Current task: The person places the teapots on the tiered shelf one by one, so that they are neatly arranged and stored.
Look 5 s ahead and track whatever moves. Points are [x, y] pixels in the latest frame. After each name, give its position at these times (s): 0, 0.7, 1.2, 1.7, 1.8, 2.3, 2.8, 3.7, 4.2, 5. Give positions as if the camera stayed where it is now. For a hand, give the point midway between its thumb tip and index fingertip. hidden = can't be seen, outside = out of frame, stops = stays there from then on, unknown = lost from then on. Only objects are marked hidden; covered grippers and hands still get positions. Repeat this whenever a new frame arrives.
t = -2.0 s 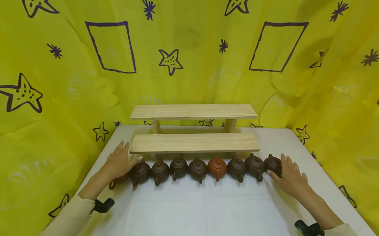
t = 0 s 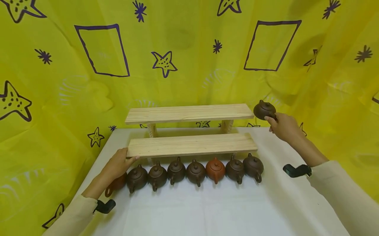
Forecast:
dark brown clay teapot: [264, 111] [240, 107] stops
dark brown clay teapot: [253, 167] [253, 167] [253, 167] [253, 167] [253, 167] [253, 165] [253, 166] [264, 165] [270, 147] [238, 125]
right hand: [272, 123] [247, 116] [250, 120] unknown

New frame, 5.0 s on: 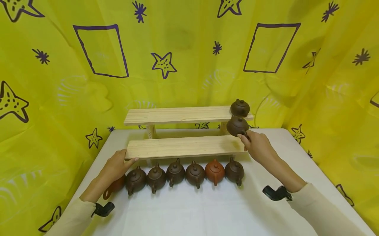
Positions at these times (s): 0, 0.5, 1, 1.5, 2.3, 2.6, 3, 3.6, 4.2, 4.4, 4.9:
dark brown clay teapot: [237, 127] [221, 111] [221, 107] stops
dark brown clay teapot: [235, 171] [235, 171] [235, 171] [235, 171] [235, 171] [235, 171] [234, 171] [234, 171] [235, 171] [237, 169] [236, 154]
right hand: [245, 140] [229, 122] [227, 118] [228, 120] [242, 175] [242, 185] [241, 186] [241, 186] [243, 187] [245, 186] [244, 170]

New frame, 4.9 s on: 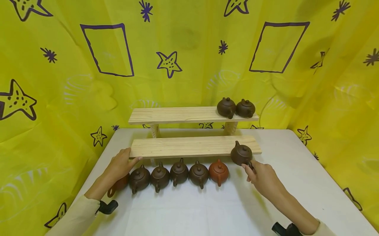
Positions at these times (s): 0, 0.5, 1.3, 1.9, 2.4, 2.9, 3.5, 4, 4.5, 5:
dark brown clay teapot: [241, 155] [225, 127] [210, 107] stops
right hand: [249, 171] [234, 140] [217, 116] [212, 117] [213, 118] [223, 145] [227, 185] [226, 187] [227, 187] [229, 188]

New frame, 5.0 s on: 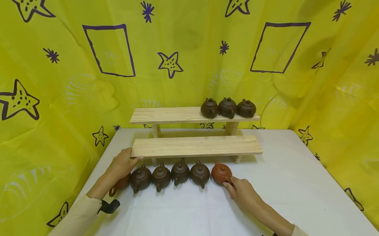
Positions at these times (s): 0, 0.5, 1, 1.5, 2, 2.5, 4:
red clay teapot: [221, 174] [223, 164] [212, 140] [197, 118] [191, 110] stops
right hand: [230, 188] [232, 179] [222, 154] [204, 130] [195, 121] [193, 118] [209, 183]

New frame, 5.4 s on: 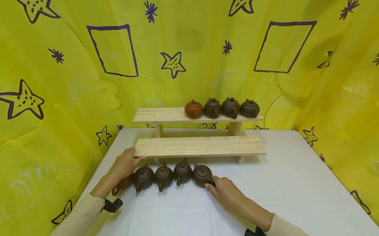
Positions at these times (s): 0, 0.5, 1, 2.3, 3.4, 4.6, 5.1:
dark brown clay teapot: [202, 175] [202, 176] [197, 148] [174, 110] stops
right hand: [212, 188] [213, 187] [207, 163] [177, 118] [181, 150] [190, 187] [195, 186]

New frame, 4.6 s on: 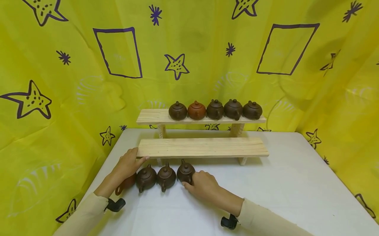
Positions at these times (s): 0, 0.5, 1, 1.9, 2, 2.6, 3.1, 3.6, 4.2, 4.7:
dark brown clay teapot: [186, 172] [188, 173] [209, 164] [255, 141] stops
right hand: [193, 187] [197, 187] [219, 178] [260, 153] [261, 153] [262, 161] [230, 184] [180, 197] [180, 190] [179, 185]

